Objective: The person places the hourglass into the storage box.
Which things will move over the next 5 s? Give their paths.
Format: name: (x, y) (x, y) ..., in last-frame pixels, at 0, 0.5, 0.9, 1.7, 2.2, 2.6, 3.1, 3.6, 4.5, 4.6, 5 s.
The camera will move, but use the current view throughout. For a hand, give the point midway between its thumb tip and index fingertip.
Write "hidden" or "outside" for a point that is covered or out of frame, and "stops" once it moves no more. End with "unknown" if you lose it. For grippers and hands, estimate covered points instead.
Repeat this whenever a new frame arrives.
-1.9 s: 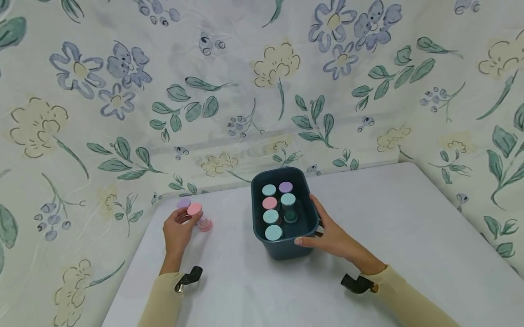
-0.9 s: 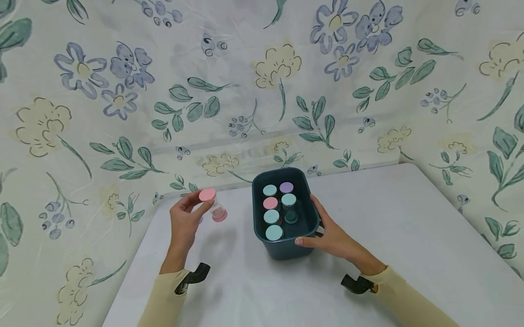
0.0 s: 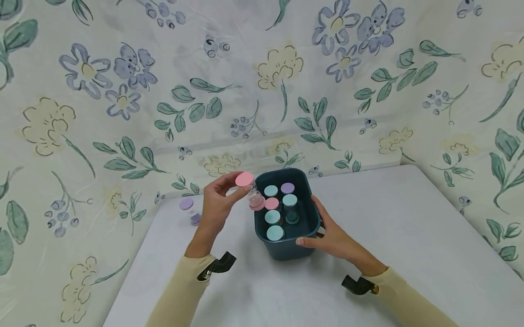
pink hourglass: (251, 191) (279, 200) (289, 209) (292, 217) stops
left hand: (234, 180) (263, 190) (273, 198) (280, 209) (282, 216) (282, 217) (280, 215) (274, 203) (178, 190) (172, 193) (171, 199)

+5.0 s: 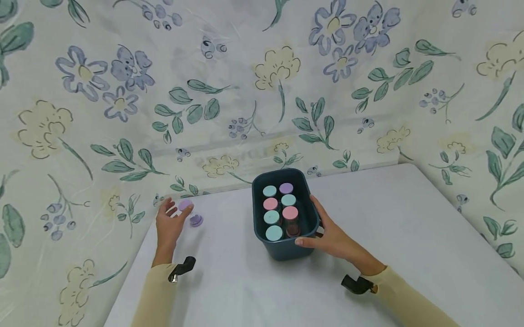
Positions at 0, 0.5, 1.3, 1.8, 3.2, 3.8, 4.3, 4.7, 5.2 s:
purple hourglass: (191, 213) (191, 214) (207, 205) (225, 201) (291, 221) (294, 228) (294, 230) stops
left hand: (170, 200) (174, 203) (191, 193) (208, 189) (277, 212) (283, 223) (281, 225) (281, 228) (280, 230)

